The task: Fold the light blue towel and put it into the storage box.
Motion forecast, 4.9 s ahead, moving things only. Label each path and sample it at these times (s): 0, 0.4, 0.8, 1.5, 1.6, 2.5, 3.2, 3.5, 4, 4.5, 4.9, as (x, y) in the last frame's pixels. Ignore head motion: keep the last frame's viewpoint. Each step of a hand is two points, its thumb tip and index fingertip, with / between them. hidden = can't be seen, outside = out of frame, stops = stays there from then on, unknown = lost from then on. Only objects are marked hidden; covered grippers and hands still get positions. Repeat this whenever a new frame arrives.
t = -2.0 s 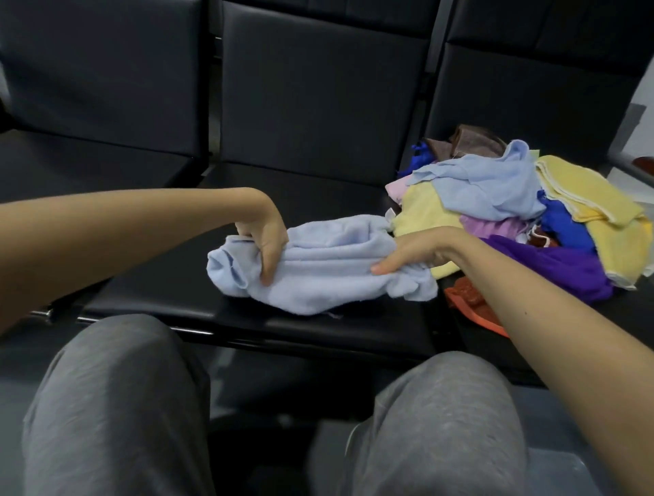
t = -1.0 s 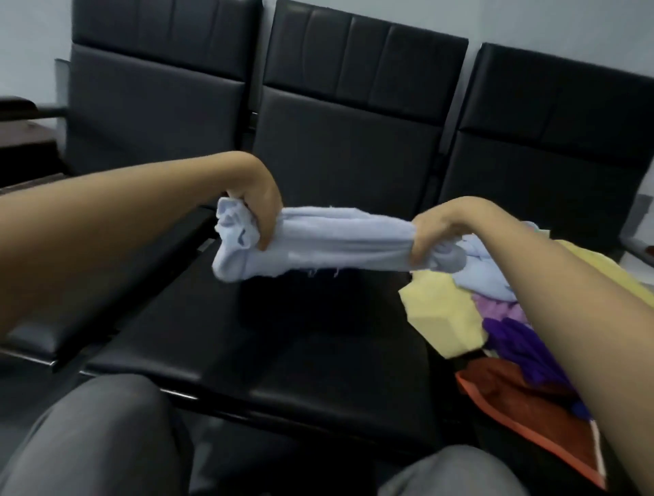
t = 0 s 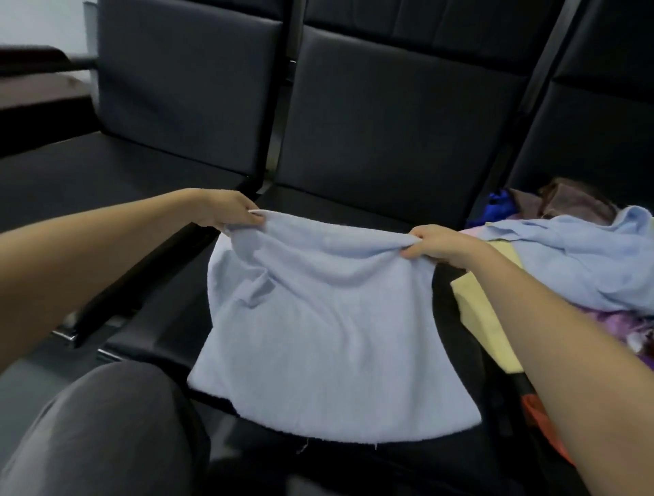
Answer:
light blue towel: (335, 327) (325, 325) (325, 328) (331, 316) (330, 309) (390, 177) (335, 308) (346, 312) (341, 281) (348, 291) (342, 295)
left hand: (264, 223)/(263, 233) (253, 208)/(253, 212) (247, 211)/(241, 211) (260, 222)/(257, 228) (265, 210)/(262, 217) (288, 108)/(280, 103) (256, 237)/(256, 224) (333, 289)/(345, 272) (334, 264)/(316, 251) (295, 314)/(304, 311) (267, 327)/(267, 318)
right hand: (399, 254)/(402, 252) (383, 229)/(383, 226) (380, 235)/(377, 234) (440, 242)/(426, 247) (452, 242)/(441, 243) (521, 159)/(524, 156) (436, 265)/(437, 270) (426, 289)/(422, 294) (377, 287)/(372, 278) (399, 301)/(395, 296) (370, 312)/(386, 287)

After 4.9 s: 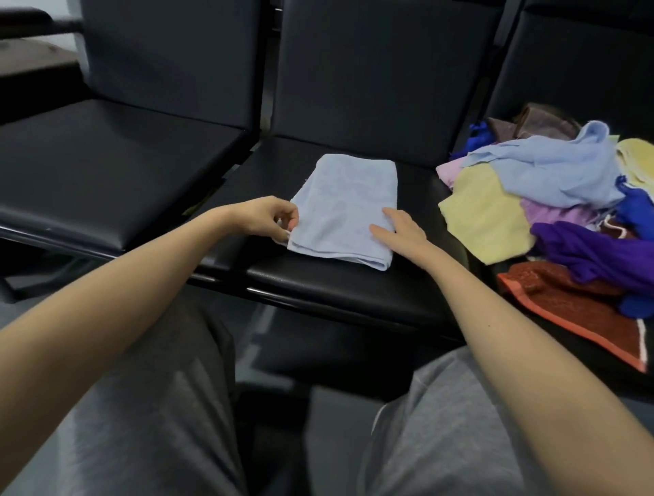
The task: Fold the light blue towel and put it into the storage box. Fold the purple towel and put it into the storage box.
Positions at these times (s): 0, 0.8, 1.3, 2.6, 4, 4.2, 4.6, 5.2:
light blue towel: (345, 211) (341, 208) (349, 213) (406, 219) (542, 493) stops
purple towel: (598, 254) (598, 254) (598, 254) (598, 254) (598, 254) (598, 254) (617, 252) outside
left hand: (284, 241)/(284, 231) (269, 215)/(296, 214) (317, 252)/(310, 247) (389, 194)/(389, 201) (617, 409)/(603, 405) outside (576, 279)/(578, 235) outside/(636, 214)
right hand: (371, 224)/(382, 206) (377, 272)/(358, 242) (384, 256)/(389, 256) (440, 201)/(437, 203) (641, 411)/(638, 419) (652, 348)/outside (591, 291)/(620, 247) outside

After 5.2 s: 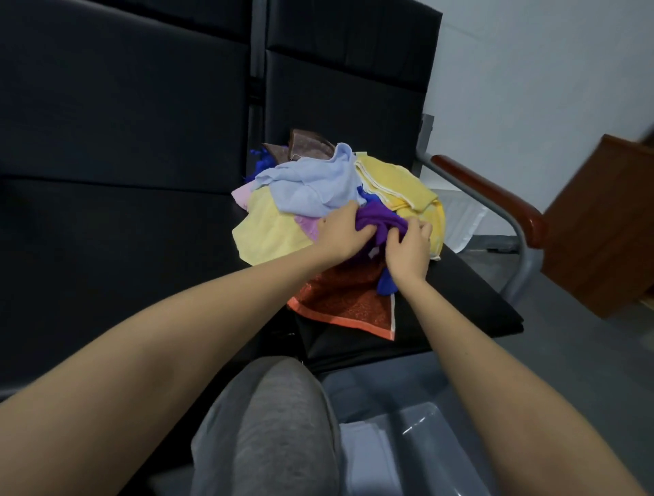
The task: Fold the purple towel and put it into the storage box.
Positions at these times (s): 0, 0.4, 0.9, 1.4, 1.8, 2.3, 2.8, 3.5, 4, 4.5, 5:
purple towel: (378, 225) (318, 212) (160, 241) (122, 233) (121, 190) (131, 181) (112, 159) (101, 270) (115, 275) (106, 266) (92, 272)
left hand: (372, 223)/(361, 219) (327, 159)/(330, 166) (139, 178)/(152, 121) (85, 190)/(86, 187) (53, 151)/(53, 145) outside/(10, 101) outside outside (127, 270)/(150, 255) (83, 235)/(71, 214) (32, 297)/(52, 266)
right hand: (393, 227)/(398, 226) (334, 172)/(337, 187) (184, 151)/(161, 155) (189, 149)/(182, 160) (211, 113)/(207, 115) (219, 115)/(206, 118) (220, 114)/(215, 126) (200, 223)/(195, 229) (192, 227)/(192, 208) (174, 260)/(162, 245) (141, 300)/(135, 274)

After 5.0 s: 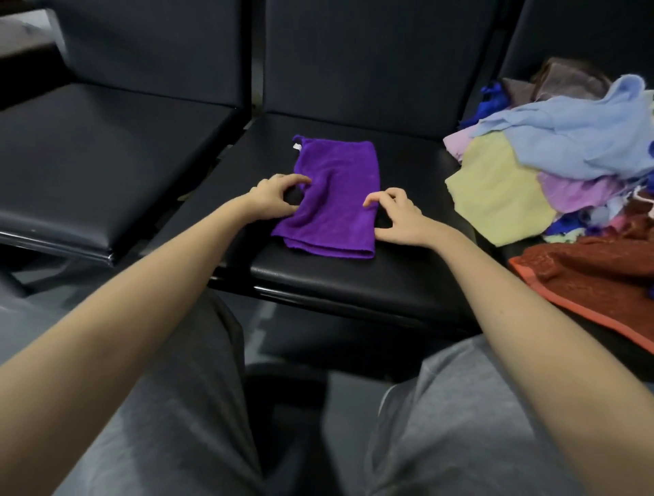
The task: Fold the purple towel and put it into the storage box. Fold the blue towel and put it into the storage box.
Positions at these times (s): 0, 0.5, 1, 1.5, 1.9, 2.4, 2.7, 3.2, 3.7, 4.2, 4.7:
purple towel: (333, 198) (332, 207) (338, 207) (344, 203) (339, 204) (360, 211) (435, 221) outside outside (603, 491) (603, 491)
left hand: (295, 210)/(305, 188) (308, 226)/(321, 219) (303, 202)/(307, 210) (314, 182)/(306, 191) (295, 185)/(296, 190) (336, 203)/(342, 194) (391, 196)/(401, 199) (651, 336)/outside (586, 433)/(574, 427) (638, 424)/(605, 417) (592, 309)/(598, 256)
right hand: (368, 231)/(364, 206) (370, 248)/(353, 226) (370, 193)/(372, 209) (381, 193)/(386, 190) (368, 193)/(372, 192) (381, 200)/(376, 201) (460, 213)/(458, 193) outside outside (636, 405)/(632, 416) (624, 278)/(626, 272)

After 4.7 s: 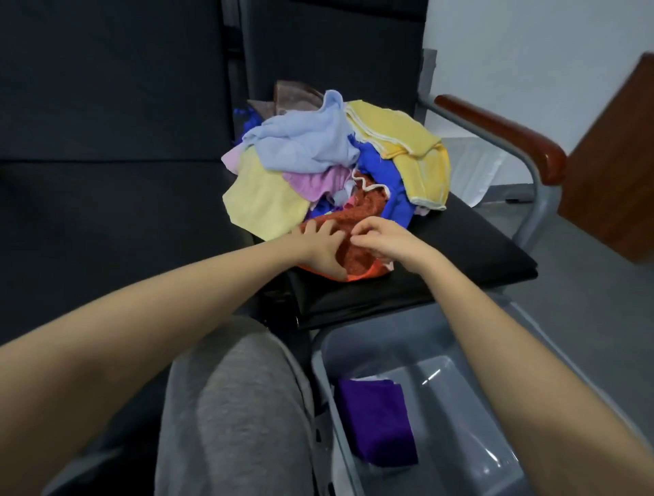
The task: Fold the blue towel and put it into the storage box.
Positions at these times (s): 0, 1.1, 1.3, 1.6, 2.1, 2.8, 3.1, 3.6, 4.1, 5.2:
blue towel: (386, 182) (368, 167) (365, 156) (332, 157) (158, 167) (54, 69) (68, 228) (108, 268) (77, 255) (92, 246)
left hand: (343, 271)/(341, 229) (365, 196)/(344, 149) (359, 187)/(361, 159) (314, 196)/(325, 173) (85, 100)/(39, 86) outside outside outside (114, 240)/(114, 222) (53, 287)/(85, 285)
right hand: (350, 241)/(350, 236) (355, 114)/(342, 133) (345, 121)/(352, 126) (323, 91)/(313, 101) (209, 135)/(230, 136) (166, 40)/(137, 24) (205, 205)/(198, 207) (203, 221)/(203, 212) (201, 201)/(213, 189) (155, 267)/(143, 273)

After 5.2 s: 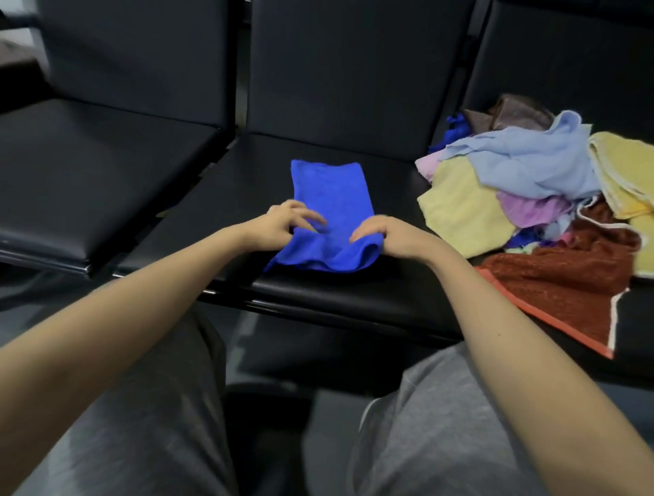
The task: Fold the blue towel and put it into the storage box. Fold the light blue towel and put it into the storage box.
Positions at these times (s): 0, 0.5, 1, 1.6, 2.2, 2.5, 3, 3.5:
blue towel: (329, 218) (336, 216) (332, 220) (401, 222) outside outside (536, 493) (536, 493)
left hand: (299, 242)/(313, 247) (309, 189)/(311, 197) (308, 210)/(298, 215) (371, 201)/(375, 206) outside (587, 458)/(597, 456) (574, 416)/(560, 410) (616, 284)/(628, 295)
right hand: (368, 249)/(356, 251) (373, 193)/(366, 191) (364, 214)/(373, 219) (426, 213)/(423, 202) outside outside/(642, 454) (601, 424)/(593, 432) (614, 286)/(603, 279)

